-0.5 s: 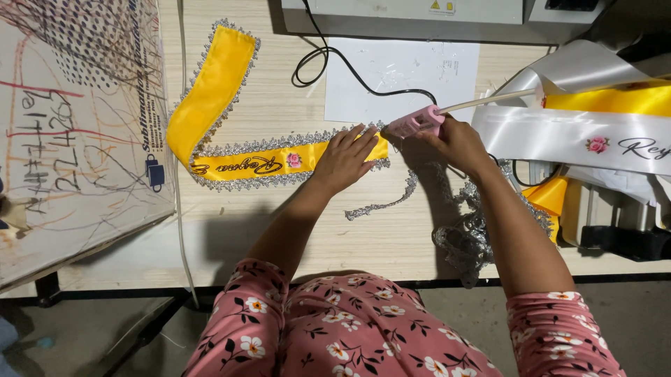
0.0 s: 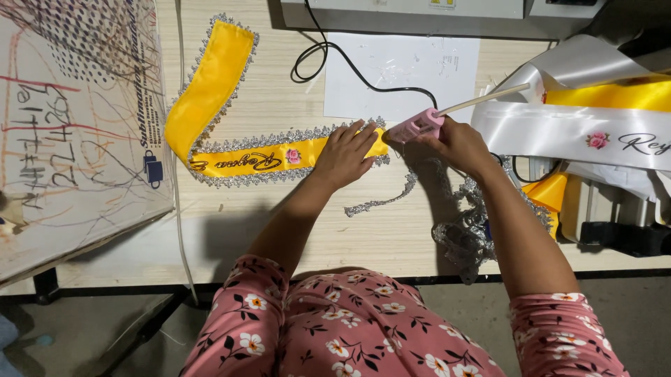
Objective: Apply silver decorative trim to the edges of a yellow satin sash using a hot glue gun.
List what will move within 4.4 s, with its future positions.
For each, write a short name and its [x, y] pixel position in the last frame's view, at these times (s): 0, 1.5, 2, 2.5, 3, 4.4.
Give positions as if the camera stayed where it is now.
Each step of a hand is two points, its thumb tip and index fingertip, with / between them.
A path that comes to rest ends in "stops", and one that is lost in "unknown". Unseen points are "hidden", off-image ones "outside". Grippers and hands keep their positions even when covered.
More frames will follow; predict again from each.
pink hot glue gun: [417, 127] [417, 135] [417, 124] [412, 119] [474, 79] [457, 84]
strip of silver lace trim: [396, 198] [396, 198] [396, 198] [396, 198] [396, 198] [411, 174]
left hand: [374, 159]/[374, 133] [378, 160]/[374, 132] [378, 162]/[372, 134] [378, 161]/[371, 135] [376, 167]/[371, 137] [407, 169]/[407, 167]
right hand: [420, 141]/[434, 134] [419, 150]/[430, 137] [419, 139]/[430, 131] [413, 135]/[430, 125] [476, 82]/[469, 93] [426, 162]/[416, 175]

